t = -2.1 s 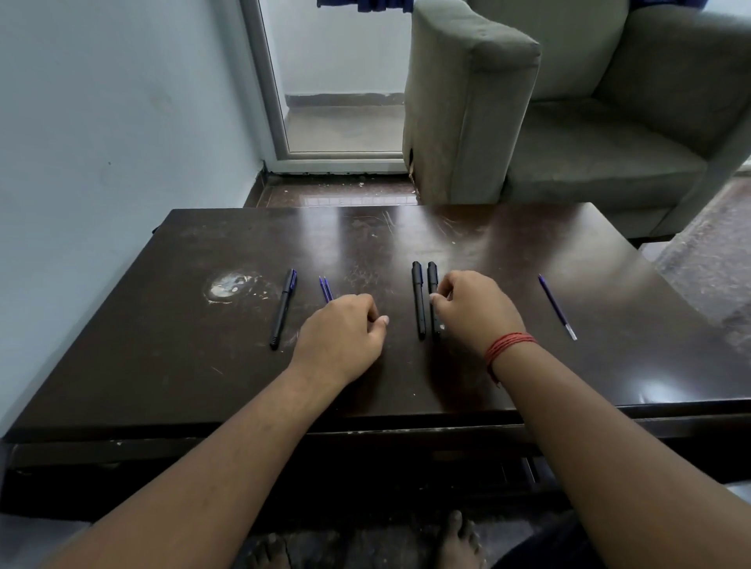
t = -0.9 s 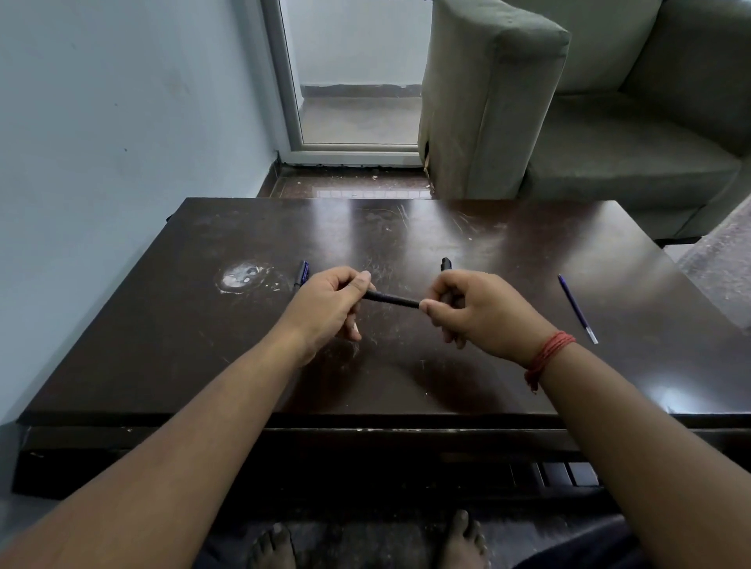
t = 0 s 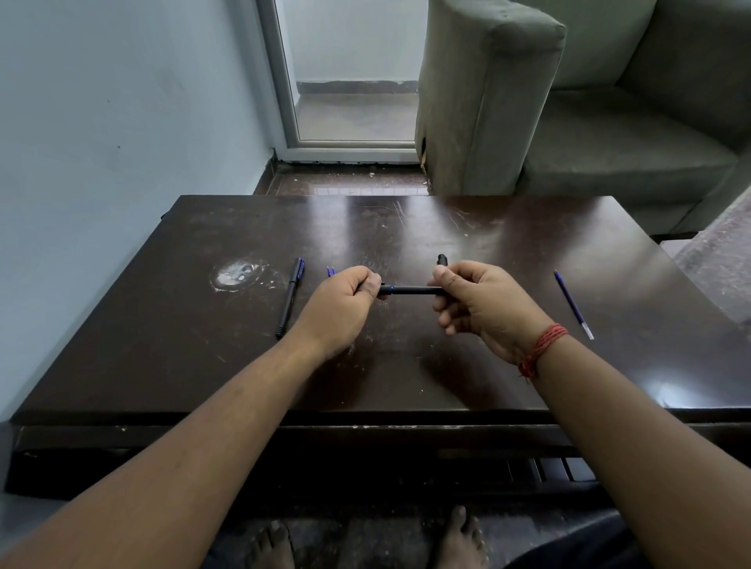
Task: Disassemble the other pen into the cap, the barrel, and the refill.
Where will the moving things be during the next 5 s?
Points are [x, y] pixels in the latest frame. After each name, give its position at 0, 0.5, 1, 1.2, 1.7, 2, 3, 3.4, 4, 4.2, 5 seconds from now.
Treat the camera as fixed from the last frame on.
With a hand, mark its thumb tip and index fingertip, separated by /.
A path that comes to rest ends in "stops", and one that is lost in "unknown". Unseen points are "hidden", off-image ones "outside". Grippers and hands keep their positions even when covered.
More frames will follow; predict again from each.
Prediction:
black pen barrel: [417, 290] [413, 287] [413, 285] [413, 288] [414, 285] [413, 284] [410, 297] [416, 290] [404, 292] [433, 289] [416, 328]
black pen cap: [383, 290] [380, 287] [379, 285] [380, 285] [380, 283] [379, 284] [391, 296] [392, 290] [390, 291] [358, 277] [393, 288]
blue and black pen tip section: hidden hidden hidden hidden hidden hidden hidden hidden hidden [410, 286] [422, 269]
left hand: [375, 274]/[378, 297] [372, 271]/[379, 293] [371, 269]/[379, 292] [371, 270]/[375, 291] [370, 268]/[378, 290] [371, 267]/[375, 290] [386, 278]/[387, 304] [384, 272]/[388, 303] [385, 271]/[385, 304] [342, 259]/[351, 283] [382, 290]/[392, 296]
right hand: [433, 275]/[430, 287] [431, 275]/[430, 283] [432, 271]/[429, 278] [433, 279]/[428, 290] [439, 271]/[430, 290] [436, 286]/[435, 282] [417, 292]/[419, 307] [419, 294]/[432, 290] [403, 298]/[419, 301] [423, 288]/[439, 300] [409, 284]/[408, 285]

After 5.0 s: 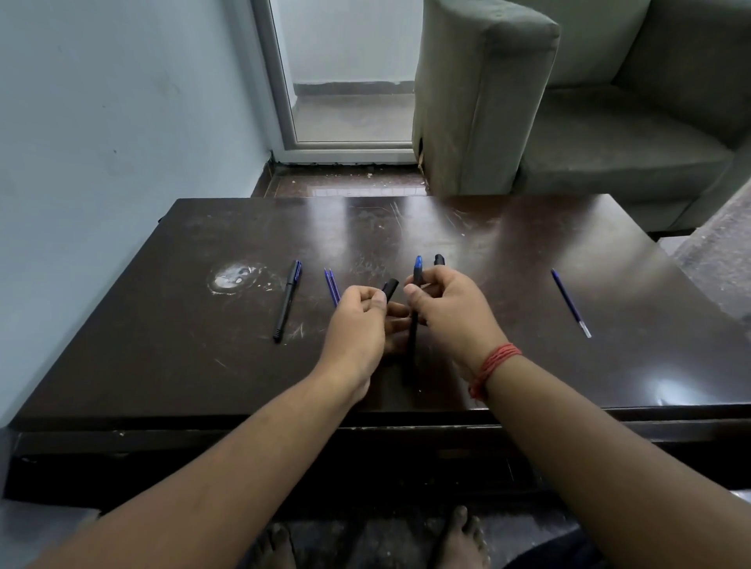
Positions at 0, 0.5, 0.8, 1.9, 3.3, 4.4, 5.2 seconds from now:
black pen barrel: [413, 328] [403, 315] [394, 291] [388, 297] [399, 305] stops
black pen cap: [390, 289] [390, 291] [418, 297] hidden hidden hidden hidden
blue and black pen tip section: [418, 270] [412, 281] [408, 288] [414, 283] [413, 303] stops
left hand: [379, 291]/[388, 297] [390, 304]/[394, 291] [405, 297]/[398, 289] [391, 301]/[394, 293] stops
right hand: [406, 285]/[404, 286] [404, 293]/[383, 276] [426, 282]/[405, 280] [444, 263]/[448, 274] [420, 295]/[417, 302] [424, 306]/[421, 300] [418, 289]/[415, 294]

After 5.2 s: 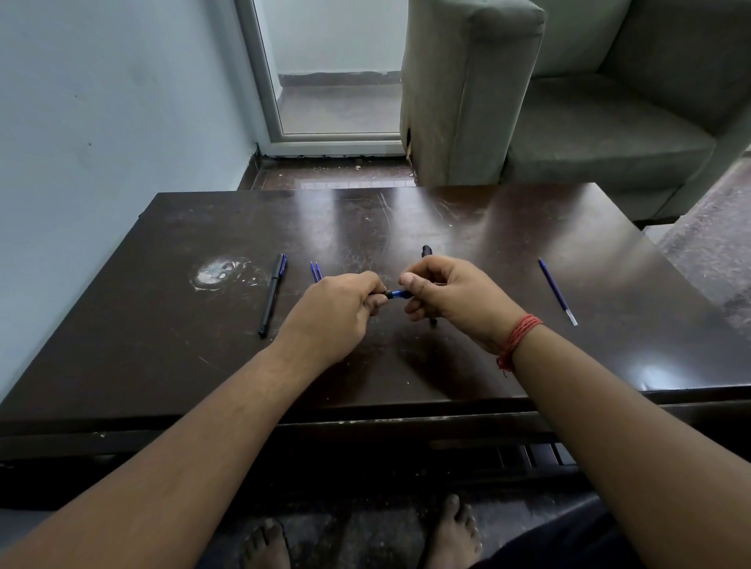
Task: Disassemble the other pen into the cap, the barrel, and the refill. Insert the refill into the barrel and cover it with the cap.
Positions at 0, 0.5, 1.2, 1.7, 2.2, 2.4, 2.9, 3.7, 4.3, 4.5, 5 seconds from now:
black pen barrel: [384, 294] [375, 288] [359, 293] hidden hidden hidden hidden [380, 348] [396, 320] [426, 280] [498, 278]
blue and black pen tip section: [404, 294] [456, 268] [452, 270] hidden hidden hidden hidden [467, 292] stops
blue ink refill: hidden [412, 278] [405, 279] [376, 252] [385, 263] [390, 263] [427, 263] [526, 271] [531, 292] stops
left hand: [381, 292]/[377, 299] [370, 287]/[371, 291] [372, 283]/[377, 285] [364, 273]/[371, 283] [377, 284]/[382, 293] [383, 284]/[388, 292] [409, 299]/[408, 307] [390, 283]/[391, 298] [383, 277]/[382, 288] [390, 275]/[379, 278] [394, 302]/[363, 249]
right hand: [404, 280]/[402, 286] [448, 272]/[430, 268] [441, 272]/[425, 270] [471, 269]/[482, 273] [461, 274]/[475, 273] [451, 250]/[460, 264] [429, 251]/[422, 261] [525, 276]/[538, 276] [379, 316]/[395, 312] [421, 284]/[434, 288] [505, 282]/[513, 275]

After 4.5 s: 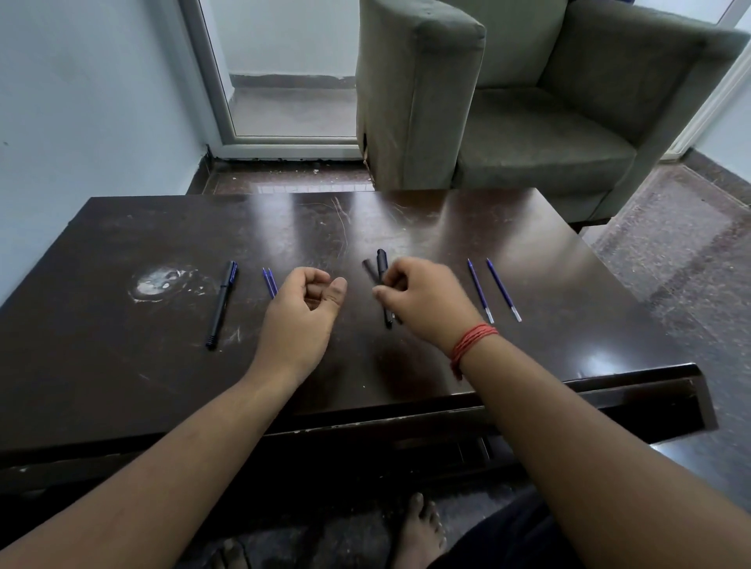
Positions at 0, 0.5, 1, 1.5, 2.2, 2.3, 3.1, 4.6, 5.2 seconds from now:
black pen barrel: [378, 283] [448, 279] [446, 281] [451, 294] [451, 294] [451, 294] [451, 294] [335, 319] [317, 321]
blue ink refill: [272, 282] [272, 282] [272, 282] [272, 282] [236, 298] [239, 300] [257, 287] [256, 274] [235, 269]
left hand: [341, 280]/[331, 283] [346, 306]/[315, 254] [332, 298]/[301, 250] [263, 289]/[231, 252] [257, 296]/[231, 260] [258, 297]/[235, 263] [278, 284]/[276, 272] [274, 265]/[281, 272] [265, 261]/[270, 268]
right hand: [374, 288]/[386, 290] [455, 282]/[463, 276] [454, 272]/[466, 274] [304, 298]/[316, 299] [283, 305]/[294, 300] [285, 305]/[296, 300] [299, 302]/[317, 307] [336, 320]/[348, 325] [318, 322]/[328, 326]

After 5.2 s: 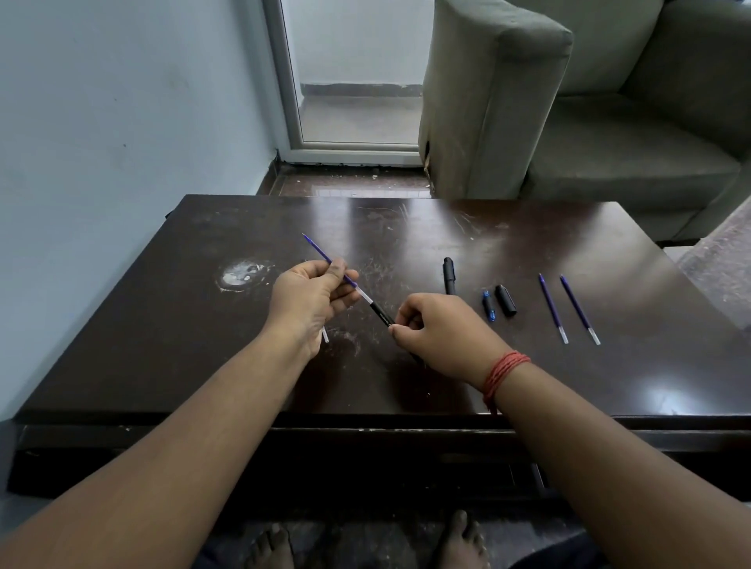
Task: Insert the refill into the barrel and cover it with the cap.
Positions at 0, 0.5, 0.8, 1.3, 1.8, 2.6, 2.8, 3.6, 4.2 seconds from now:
black pen barrel: [390, 324] [395, 316] [401, 309] [396, 310] [397, 315] [411, 309] stops
blue and black pen tip section: [488, 305] [488, 305] [488, 305] [488, 305] [480, 301] [471, 260] [466, 264] [478, 260] [475, 265]
blue ink refill: [339, 269] [363, 271] [383, 256] [390, 254] [398, 259] [433, 285] [434, 287] [438, 291] [438, 293]
left hand: [341, 262]/[347, 269] [374, 280]/[387, 284] [392, 289]/[402, 286] [393, 291]/[397, 290] [397, 296]/[402, 296] [410, 315]/[418, 308] stops
right hand: [389, 325]/[398, 330] [391, 316]/[399, 317] [396, 301]/[401, 303] [495, 278]/[499, 284] [482, 300]/[504, 309] [469, 260]/[462, 260] [463, 263]/[455, 264] [478, 264]/[467, 259] [472, 269]/[461, 267]

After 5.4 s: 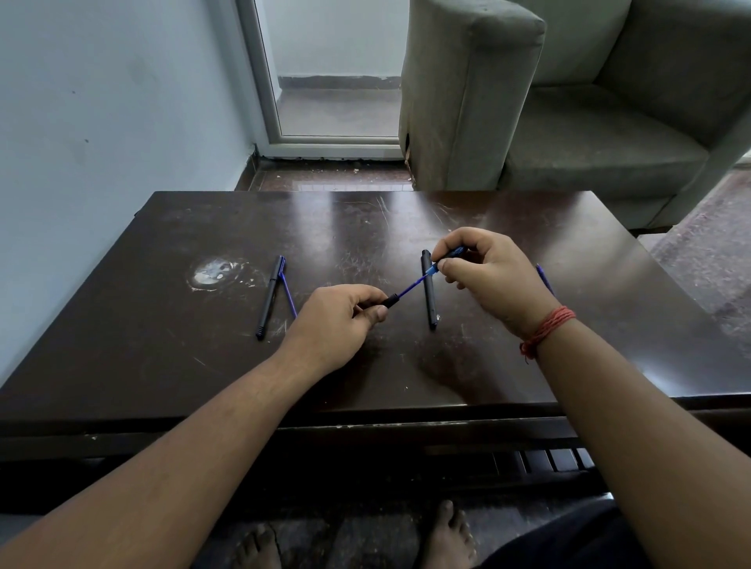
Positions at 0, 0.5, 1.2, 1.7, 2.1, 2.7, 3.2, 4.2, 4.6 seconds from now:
blue and black pen tip section: [446, 259] [440, 264] [417, 281] [405, 294] [404, 290] [415, 286] [416, 283] [405, 287] [398, 273]
blue ink refill: [412, 286] [410, 287] [399, 296] hidden hidden hidden hidden hidden hidden
right hand: [445, 264]/[435, 261] [438, 267]/[427, 266] [418, 289]/[408, 282] [400, 279]/[412, 295] [411, 280]/[415, 288] [403, 283]/[406, 275] [411, 288]/[408, 284] [402, 270]/[413, 284] [468, 270]/[482, 265]

